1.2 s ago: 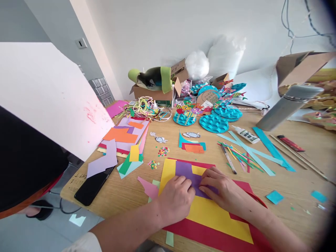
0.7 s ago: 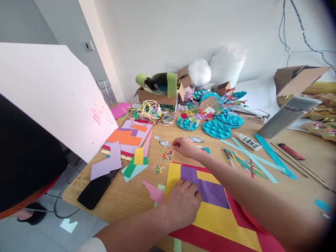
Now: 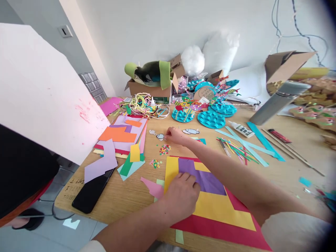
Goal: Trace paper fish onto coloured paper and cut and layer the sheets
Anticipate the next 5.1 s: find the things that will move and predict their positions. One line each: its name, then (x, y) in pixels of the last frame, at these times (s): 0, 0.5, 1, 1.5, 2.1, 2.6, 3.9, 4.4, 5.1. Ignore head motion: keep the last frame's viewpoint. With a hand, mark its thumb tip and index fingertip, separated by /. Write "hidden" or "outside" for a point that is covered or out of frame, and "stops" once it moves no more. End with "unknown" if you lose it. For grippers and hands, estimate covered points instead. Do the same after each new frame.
white paper fish cutout with dark outline: (161, 137) (181, 152) (188, 165) (186, 163) stops
left hand: (192, 193)/(194, 192) (193, 192)/(195, 191) (193, 192)/(196, 191) (193, 193)/(197, 189) (191, 192)/(197, 188) (192, 192)/(197, 187) (191, 191)/(196, 183) (193, 191)/(195, 182) (192, 190)/(195, 177)
right hand: (164, 137)/(166, 136) (187, 153)/(190, 154) (197, 162)/(195, 163) (196, 166)/(187, 165) (198, 163)/(188, 161) (194, 166)/(190, 164) stops

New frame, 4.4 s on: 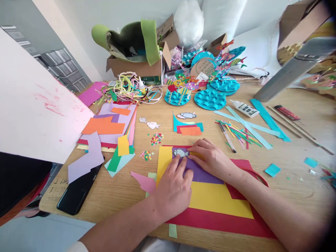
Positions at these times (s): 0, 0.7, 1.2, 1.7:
right hand: (189, 155)/(188, 153) (189, 155)/(187, 153) (189, 155)/(187, 154) (197, 153)/(187, 155)

